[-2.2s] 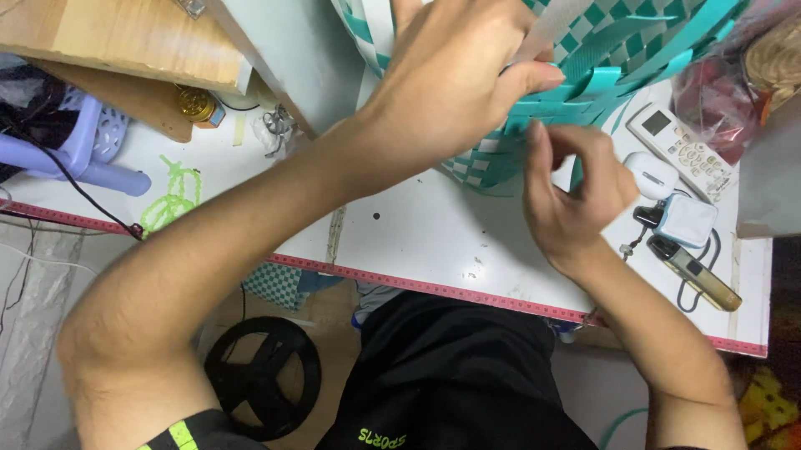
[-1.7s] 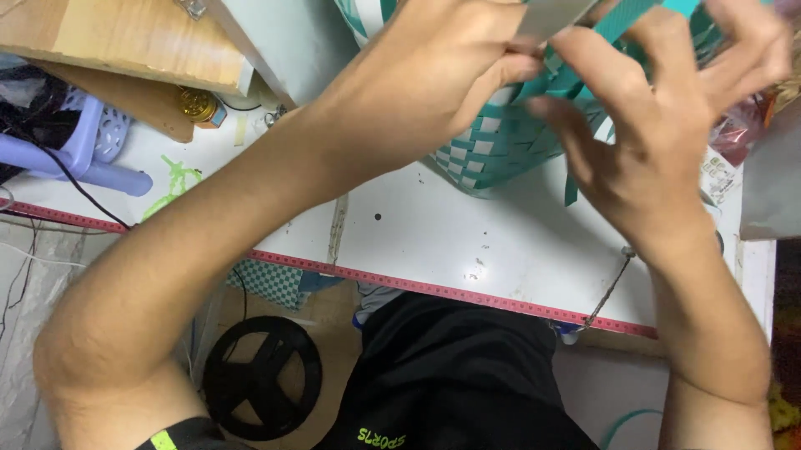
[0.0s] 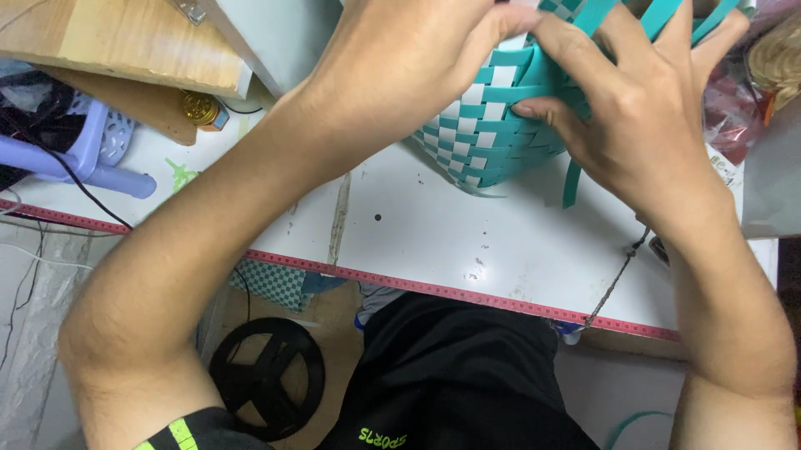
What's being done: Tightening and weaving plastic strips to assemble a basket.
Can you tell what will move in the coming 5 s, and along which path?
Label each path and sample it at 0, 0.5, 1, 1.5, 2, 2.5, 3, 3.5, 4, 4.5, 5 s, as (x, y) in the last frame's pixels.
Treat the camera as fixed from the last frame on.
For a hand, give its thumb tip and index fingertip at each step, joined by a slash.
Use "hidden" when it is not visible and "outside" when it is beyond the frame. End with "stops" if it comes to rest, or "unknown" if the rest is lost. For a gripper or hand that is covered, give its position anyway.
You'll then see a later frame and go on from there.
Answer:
teal and white woven basket: (526, 75) (532, 63) (531, 55) (522, 56) (525, 55) (523, 57) (520, 56) (520, 57) (524, 60) stops
right hand: (517, 91)/(536, 23) (537, 85)/outside (537, 72)/outside (564, 21)/(550, 11) (552, 55)/(574, 40) (559, 56)/(562, 24) (559, 57)/(558, 24) (563, 44)/(557, 32) (545, 56)/(562, 59) (548, 54)/(563, 52) (580, 44)/(561, 44)

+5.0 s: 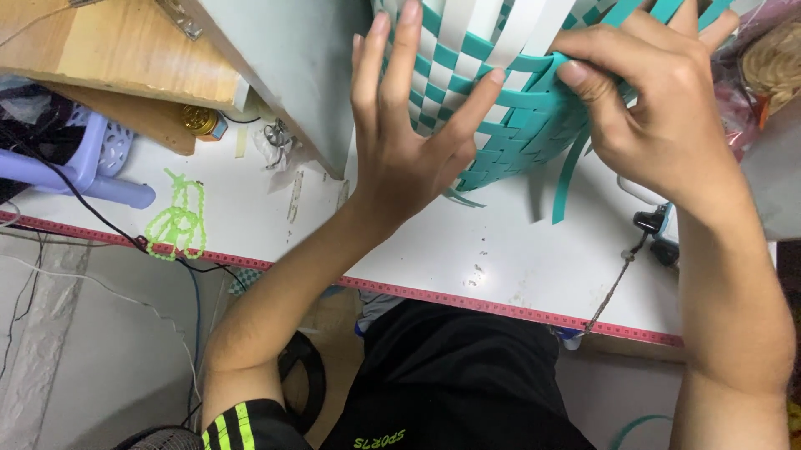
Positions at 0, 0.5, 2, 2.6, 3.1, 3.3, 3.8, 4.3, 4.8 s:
teal and white woven basket: (519, 70) (525, 68) (530, 67) (537, 64) (538, 63) (542, 61) (540, 63) (546, 76) (540, 76)
left hand: (442, 98)/(495, 74) (444, 103)/(506, 64) (447, 130)/(494, 107) (480, 94)/(525, 75) (536, 108)/(528, 126) (545, 118)/(550, 122) (570, 77)/(582, 77) (531, 40)/(499, 71) (538, 40)/(504, 60)
right hand: (568, 56)/(550, 56) (566, 65)/(561, 69) (572, 62)/(558, 66) (576, 72)/(576, 81) (588, 69)/(601, 99) (578, 54)/(575, 71) (585, 80)/(559, 74) (559, 85)/(543, 73) (557, 89)/(553, 76)

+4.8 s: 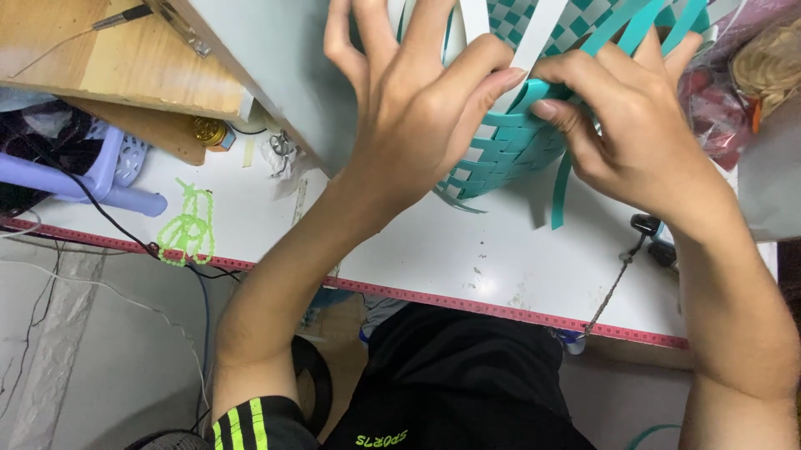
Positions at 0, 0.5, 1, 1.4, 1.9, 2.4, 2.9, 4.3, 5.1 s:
teal and white woven basket: (523, 85) (520, 86) (515, 85) (506, 77) (511, 77) (508, 81) (520, 83) stops
left hand: (516, 52)/(486, 71) (491, 65)/(474, 97) (495, 41)/(472, 76) (484, 20)/(485, 18) (486, 18)/(461, 48) (491, 25)/(457, 48) (500, 55)/(470, 74) (474, 79)/(466, 58) (481, 51)/(474, 75)
right hand: (542, 97)/(538, 84) (510, 112)/(545, 97) (526, 92)/(531, 77) (531, 63)/(521, 9) (529, 46)/(507, 32) (536, 81)/(540, 52) (540, 103)/(578, 87) (548, 108)/(544, 77) (548, 75)/(542, 69)

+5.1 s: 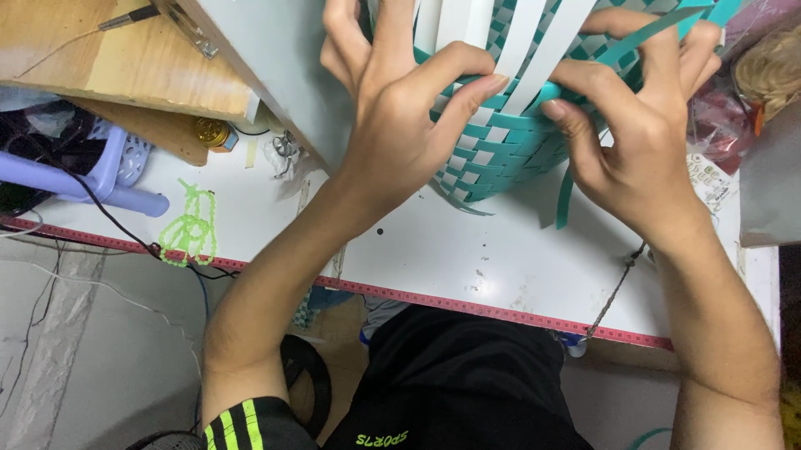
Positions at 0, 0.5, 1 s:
left hand: (491, 56)/(484, 79) (499, 61)/(491, 84) (489, 57)/(499, 74)
right hand: (559, 80)/(553, 74) (527, 85)/(553, 93) (532, 85)/(552, 93)

